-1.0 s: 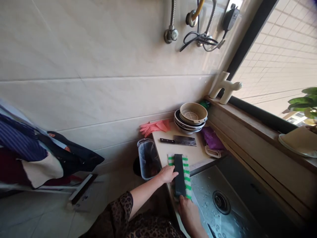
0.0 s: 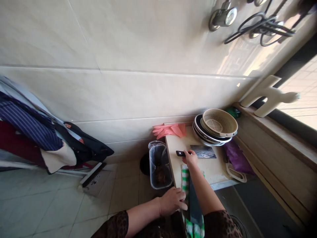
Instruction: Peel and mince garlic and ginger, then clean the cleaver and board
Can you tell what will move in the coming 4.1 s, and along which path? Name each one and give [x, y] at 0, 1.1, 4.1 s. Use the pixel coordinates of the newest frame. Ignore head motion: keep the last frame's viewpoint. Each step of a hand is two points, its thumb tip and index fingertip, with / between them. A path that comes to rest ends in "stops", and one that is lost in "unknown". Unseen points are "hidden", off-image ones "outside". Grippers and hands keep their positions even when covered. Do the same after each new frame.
black-handled cleaver: [198, 153] [205, 218] hidden
left hand: [183, 209]/[183, 208] [234, 237]/[223, 195] [216, 207]/[213, 184]
right hand: [184, 149]/[186, 150] outside/[207, 233] [206, 213]/[200, 208]

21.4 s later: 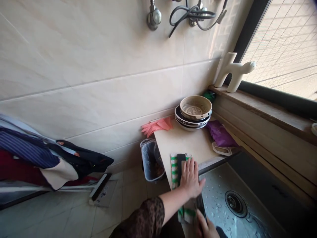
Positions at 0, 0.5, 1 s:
black-handled cleaver: [198, 200] [196, 183] [169, 180]
left hand: [204, 179]/[197, 162] [195, 160]/[190, 150] [168, 184]/[170, 185]
right hand: [192, 204]/[191, 202] [196, 191]/[196, 200] [174, 209]/[173, 196]

